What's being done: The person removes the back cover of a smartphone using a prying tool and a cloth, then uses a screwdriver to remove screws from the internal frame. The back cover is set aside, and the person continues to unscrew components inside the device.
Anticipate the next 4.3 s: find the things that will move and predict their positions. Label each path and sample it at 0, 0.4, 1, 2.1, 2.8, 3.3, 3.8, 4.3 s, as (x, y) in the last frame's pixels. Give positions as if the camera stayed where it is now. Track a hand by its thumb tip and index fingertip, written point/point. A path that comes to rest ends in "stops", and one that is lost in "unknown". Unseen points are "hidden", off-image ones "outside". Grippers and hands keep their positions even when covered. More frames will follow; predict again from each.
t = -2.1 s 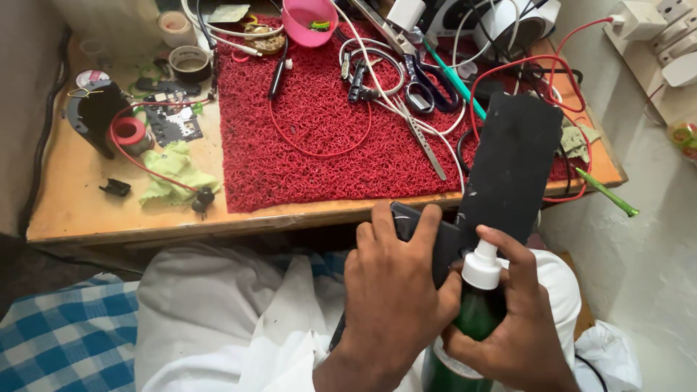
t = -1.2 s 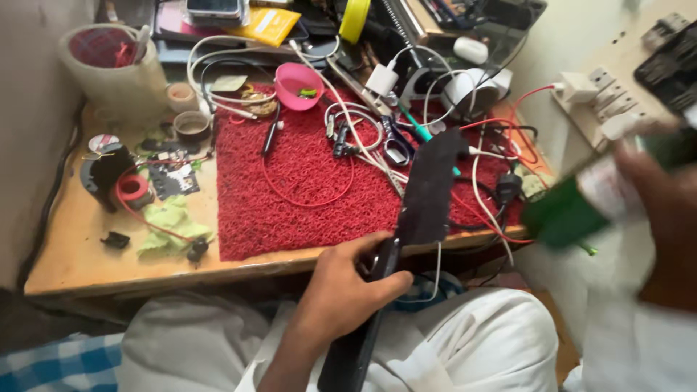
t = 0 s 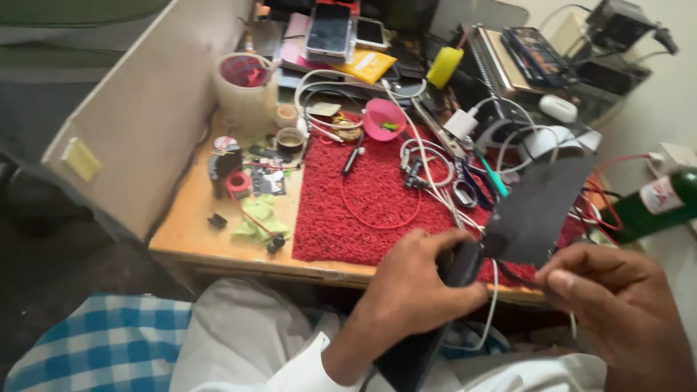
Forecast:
black smartphone: (427, 327) (428, 303) (506, 203) (495, 219) (486, 227) (474, 229) (453, 187) (437, 224)
thin black prying sheet: (536, 209) (531, 193) (639, 125) (598, 199) (561, 180) (570, 161) (427, 70) (366, 206)
left hand: (479, 291)/(464, 237) (479, 265)/(466, 215) (526, 217)/(482, 133) (554, 228)/(533, 162) (546, 223)/(524, 162) (533, 221)/(521, 161) (499, 141)/(417, 116) (383, 232)/(360, 170)
right hand: (581, 274)/(570, 271) (570, 271)/(559, 286) (550, 214)/(550, 210) (570, 207)/(582, 222) (553, 189)/(574, 216) (548, 187)/(558, 197) (467, 228)/(473, 188) (454, 226)/(444, 202)

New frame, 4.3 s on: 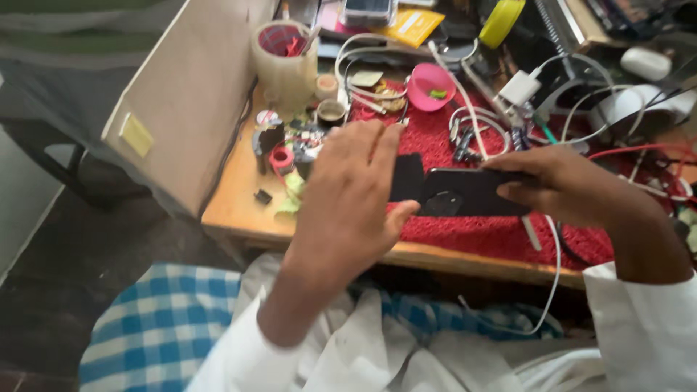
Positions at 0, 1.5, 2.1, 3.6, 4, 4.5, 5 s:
black smartphone: (479, 193) (461, 188) (460, 189) (458, 195) (461, 196) (458, 192) (468, 141)
thin black prying sheet: (401, 177) (330, 201) (409, 189) (406, 215) (406, 217) (378, 219) (440, 261)
light green cloth: (292, 193) (292, 193) hidden (332, 292) (324, 296) (326, 284) (442, 310)
left hand: (420, 205)/(394, 138) (408, 204)/(409, 199) (417, 195)/(408, 199) (406, 222)/(406, 218) (406, 222)/(406, 219) (413, 202)/(410, 195) (465, 149)/(472, 161)
right hand: (499, 194)/(487, 168) (467, 203)/(476, 168) (463, 204)/(474, 172) (462, 213)/(471, 180) (463, 215)/(473, 181) (468, 205)/(472, 172) (484, 163)/(508, 103)

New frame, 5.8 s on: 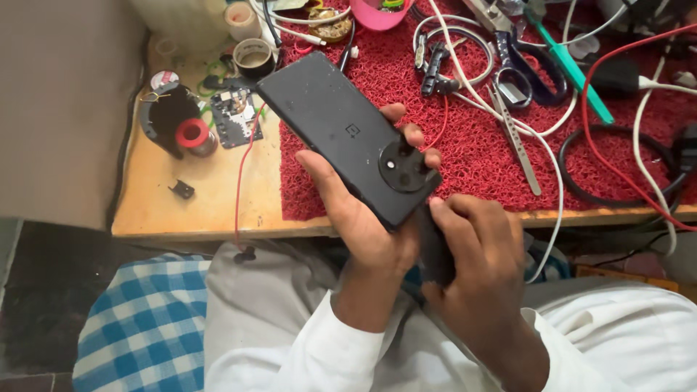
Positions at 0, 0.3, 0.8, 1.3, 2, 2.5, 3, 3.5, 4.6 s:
black smartphone: (348, 138) (353, 143) (354, 150) (347, 149) (332, 165) (350, 172) (368, 175) (350, 175) (356, 174)
thin black prying sheet: (435, 248) (474, 247) (451, 266) (445, 274) (446, 250) (459, 259) (462, 267) (459, 256) (453, 255)
left hand: (297, 159)/(381, 112) (299, 162)/(379, 113) (307, 165)/(392, 127) (315, 168)/(369, 120) (299, 198)/(371, 135) (302, 202)/(379, 139) (308, 191)/(393, 140) (300, 205)/(377, 142) (304, 191)/(387, 142)
right hand: (435, 262)/(433, 207) (460, 223)/(464, 202) (433, 238)/(445, 213) (425, 240)/(436, 218) (432, 235)/(448, 197) (443, 239)/(462, 199) (447, 240)/(463, 203) (441, 233)/(460, 204) (444, 230)/(455, 199)

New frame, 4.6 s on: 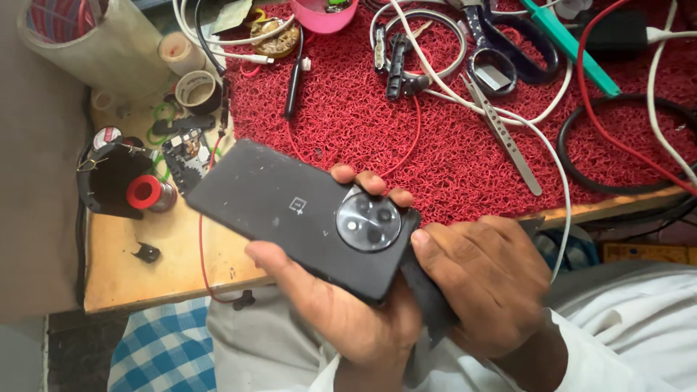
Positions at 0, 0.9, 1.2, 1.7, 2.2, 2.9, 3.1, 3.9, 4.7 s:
black smartphone: (305, 220) (314, 202) (318, 202) (328, 200) (328, 198) (306, 195) (299, 197) (330, 187) (340, 180)
thin black prying sheet: (429, 299) (427, 279) (423, 290) (419, 314) (418, 324) (426, 301) (434, 293) (456, 276) (456, 240)
left hand: (247, 252)/(336, 175) (257, 225)/(333, 165) (258, 223)/(333, 161) (264, 217)/(352, 160) (266, 218)/(329, 149) (251, 236)/(339, 155) (253, 237)/(337, 154) (365, 198)/(318, 159) (415, 230)/(317, 141)
right hand: (417, 267)/(423, 232) (420, 261)/(420, 221) (401, 291)/(420, 233) (419, 329)/(412, 263) (427, 327)/(406, 275) (427, 314)/(414, 240) (438, 324)/(428, 234) (452, 268)/(446, 221) (447, 250)/(429, 199)

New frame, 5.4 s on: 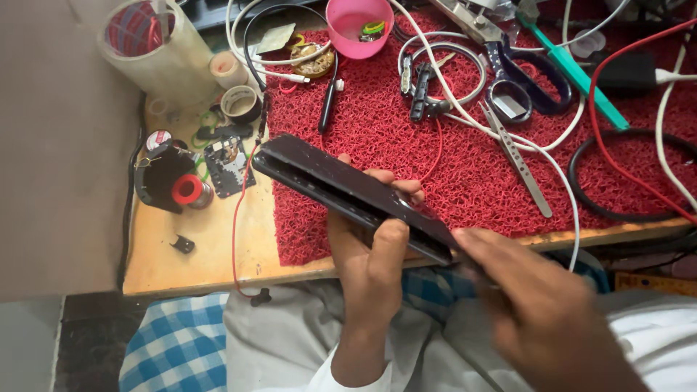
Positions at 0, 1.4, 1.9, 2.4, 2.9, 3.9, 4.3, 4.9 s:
black smartphone: (354, 199) (348, 197) (338, 198) (354, 192) (330, 209) (329, 242) (333, 245) (325, 241)
thin black prying sheet: (479, 274) (463, 243) (480, 254) (458, 238) (449, 261) (443, 293) (446, 288) (448, 272)
left hand: (397, 221)/(355, 163) (388, 213)/(343, 162) (360, 203)/(346, 164) (401, 207)/(348, 162) (354, 224)/(346, 166) (318, 271)/(330, 181) (332, 278)/(336, 188) (336, 272)/(340, 190)
right hand: (478, 282)/(466, 233) (461, 246)/(465, 228) (462, 245)/(471, 227) (459, 244)/(462, 239) (454, 263)/(450, 229) (452, 292)/(436, 253) (446, 296)/(444, 275) (444, 270)/(447, 236)

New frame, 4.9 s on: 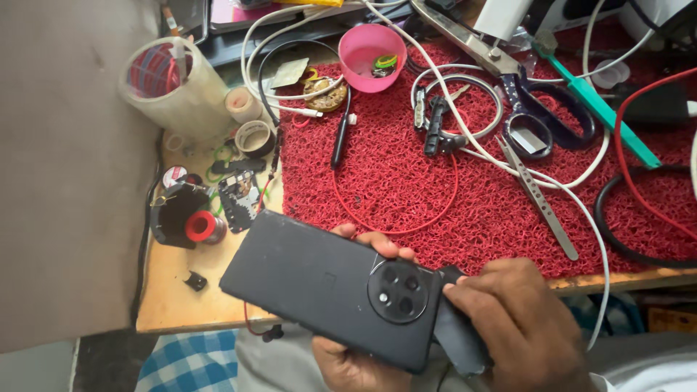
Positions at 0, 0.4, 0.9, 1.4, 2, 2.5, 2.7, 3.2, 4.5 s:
black smartphone: (330, 290) (332, 286) (327, 292) (335, 298) (329, 296) (360, 329) (361, 336) (374, 326) (373, 320)
thin black prying sheet: (460, 327) (459, 322) (450, 334) (562, 283) (506, 225) (613, 242) (632, 275) (611, 339) (635, 223)
left hand: (339, 328)/(347, 233) (333, 317)/(348, 228) (313, 329)/(351, 240) (302, 314)/(349, 243) (313, 327)/(340, 226) (328, 321)/(361, 288) (326, 312)/(377, 309) (349, 313)/(381, 308) (369, 320)/(387, 281)
right hand: (455, 323)/(458, 288) (464, 313)/(460, 290) (457, 335)/(455, 319) (489, 359)/(487, 336) (554, 307)/(542, 242) (548, 294)/(550, 253) (544, 307)/(539, 286) (607, 328)/(541, 311) (540, 297)/(549, 273)

